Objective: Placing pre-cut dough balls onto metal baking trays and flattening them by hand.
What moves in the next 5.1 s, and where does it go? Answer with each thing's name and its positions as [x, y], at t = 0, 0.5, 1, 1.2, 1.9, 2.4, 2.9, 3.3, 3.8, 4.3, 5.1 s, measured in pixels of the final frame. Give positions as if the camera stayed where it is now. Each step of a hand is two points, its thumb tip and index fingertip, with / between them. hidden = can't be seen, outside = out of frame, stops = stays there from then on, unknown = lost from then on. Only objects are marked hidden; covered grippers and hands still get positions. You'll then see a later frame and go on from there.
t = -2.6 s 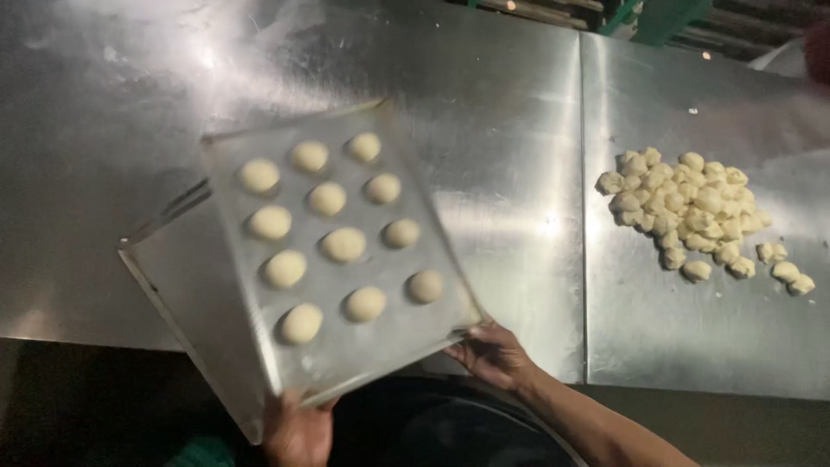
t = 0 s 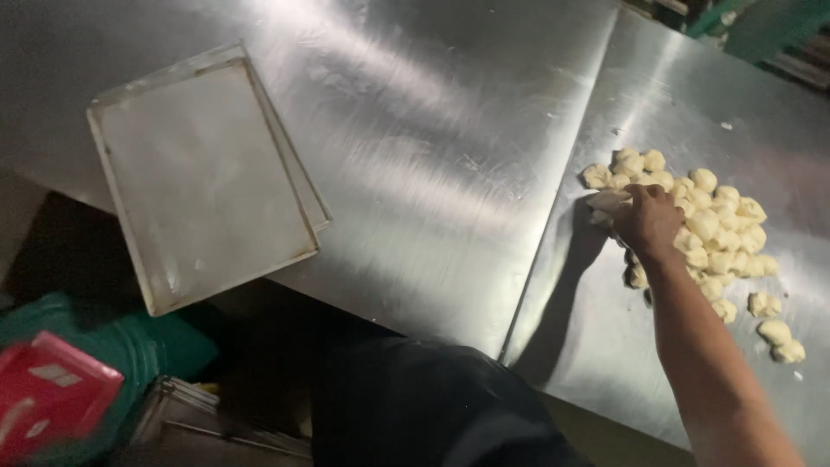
small pale dough ball: [620, 202] [547, 239] [459, 284] [439, 270] [476, 235] hidden hidden hidden hidden hidden hidden
small pale dough ball: hidden hidden [481, 283] [532, 291] hidden hidden hidden hidden hidden hidden [584, 301]
right hand: [621, 210]/[627, 190] [605, 218]/[622, 207] [485, 285]/[485, 264] [532, 289]/[536, 279] [561, 268]/[574, 266] [580, 341]/[590, 334] [551, 266]/[555, 257] [590, 335]/[601, 324] [568, 304]/[574, 297] [568, 272]/[579, 257] [568, 294]/[596, 277]

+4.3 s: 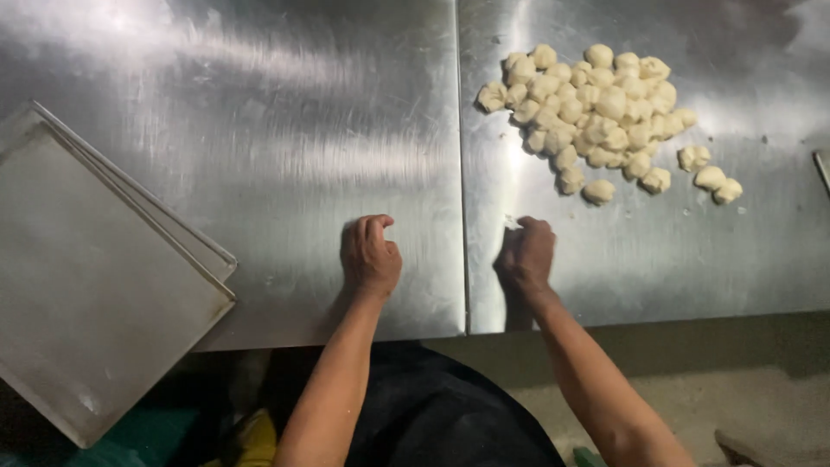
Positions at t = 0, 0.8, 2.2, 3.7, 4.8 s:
metal baking tray with stained rim: [75, 275] [75, 275] [115, 287] [188, 305] [225, 290]
small pale dough ball: hidden hidden [157, 394] [141, 249] [87, 244]
small pale dough ball: hidden [538, 267] [239, 298] [211, 297] [122, 272]
left hand: [378, 246]/[387, 231] [433, 277]/[442, 257] [169, 384]/[167, 385] [165, 251]/[149, 251] [200, 422]/[220, 433]
right hand: [516, 244]/[519, 227] [522, 267]/[540, 242] [256, 307]/[252, 290] [230, 309]/[240, 284] [262, 264]/[279, 241]

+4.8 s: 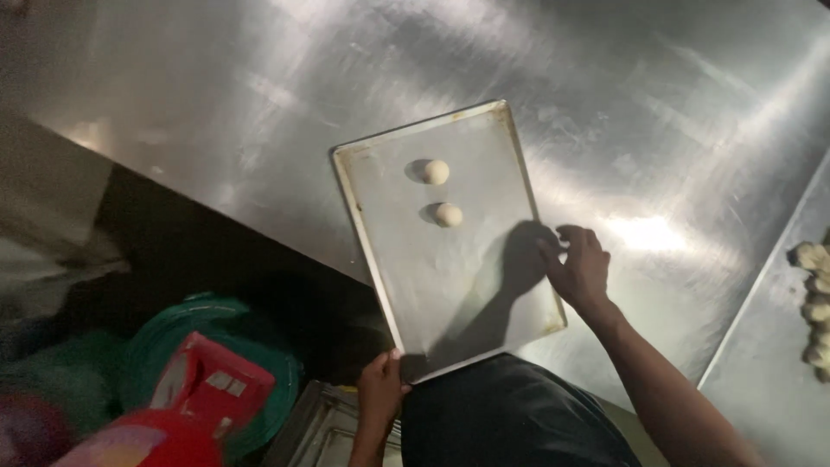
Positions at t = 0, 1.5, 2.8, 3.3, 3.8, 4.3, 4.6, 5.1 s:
metal baking tray with stained rim: [449, 237] [522, 282] stops
left hand: [397, 349]/[402, 362] [705, 332]/[696, 323] [631, 324]/[635, 309] [659, 336]/[667, 322] [627, 309]/[633, 299] [666, 340]/[676, 330] [614, 326]/[620, 314] [675, 297]/[695, 281]
right hand: [534, 248]/[554, 231] [724, 370]/[747, 349] [724, 347]/[725, 342] [703, 353]/[713, 346] [725, 338]/[730, 339] [737, 352]/[749, 345] [757, 379]/[765, 379] [745, 287]/[758, 282]

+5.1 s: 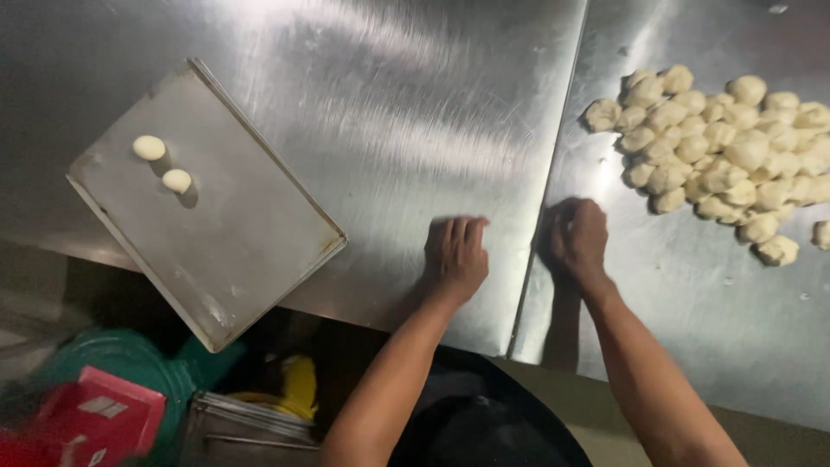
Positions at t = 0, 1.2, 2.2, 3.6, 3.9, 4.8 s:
small pale dough ball: hidden hidden [201, 240] [202, 221] stops
small pale dough ball: hidden [591, 276] [256, 288] [224, 256] [237, 258] [237, 258]
left hand: [475, 246]/[483, 225] [458, 263]/[467, 249] [244, 241]/[227, 228] [277, 275]/[249, 258] [359, 277]/[346, 259] [421, 291]/[419, 278]
right hand: [562, 220]/[569, 212] [573, 274]/[590, 254] [339, 298]/[342, 265] [604, 244]/[622, 219] [623, 213]/[636, 188] [585, 317]/[598, 310]

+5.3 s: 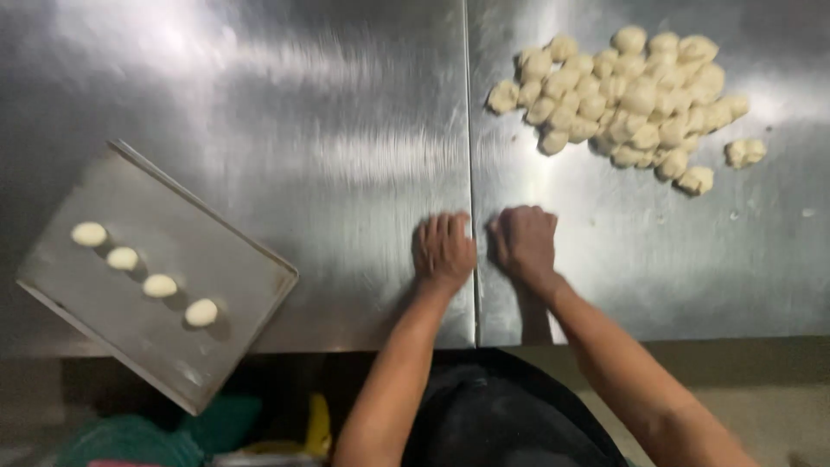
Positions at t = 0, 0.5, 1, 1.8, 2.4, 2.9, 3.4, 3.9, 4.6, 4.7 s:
small pale dough ball: hidden hidden hidden hidden hidden hidden hidden [227, 377] [104, 296] [106, 295]
small pale dough ball: hidden hidden hidden hidden hidden hidden [533, 276] [453, 268] [80, 234] [80, 234]
left hand: [459, 234]/[459, 219] [383, 289]/[379, 274] [419, 250]/[425, 232] [441, 262]/[446, 243] [376, 254]/[378, 241] [379, 308]/[376, 295] [452, 309]/[459, 289] [247, 374]/[222, 368] [119, 298]/[93, 293] [121, 297]/[97, 292]
right hand: [494, 229]/[505, 220] [571, 277]/[581, 270] [502, 235]/[501, 224] [517, 233]/[513, 219] [537, 228]/[540, 215] [534, 268]/[538, 261] [523, 286]/[535, 255] [467, 263]/[471, 240] [150, 238]/[133, 223] [154, 237]/[138, 224]

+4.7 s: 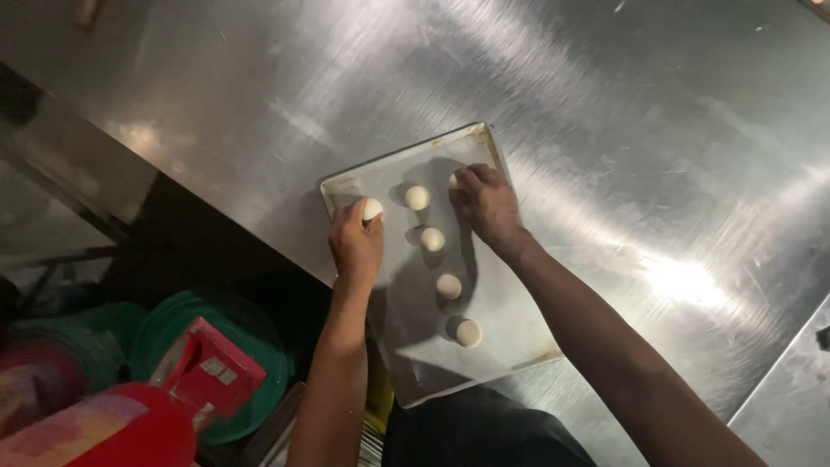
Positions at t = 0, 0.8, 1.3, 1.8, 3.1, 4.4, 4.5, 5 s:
metal baking tray with stained rim: [441, 262] [421, 233] [487, 274] [743, 454] stops
small pale dough ball: [456, 180] [516, 199] stops
left hand: [379, 218]/[366, 201] [350, 337]/[345, 343] [404, 361]/[389, 357] [545, 367]/[535, 351] [694, 366]/[705, 355] [576, 397]/[584, 385] [584, 368]/[593, 356] [635, 404]/[652, 393]
right hand: [457, 192]/[457, 174] [710, 354]/[722, 339] [790, 310]/[808, 298] [786, 355]/[794, 347] [750, 382]/[774, 385] outside [760, 453]/[772, 454] [725, 429]/[735, 425]

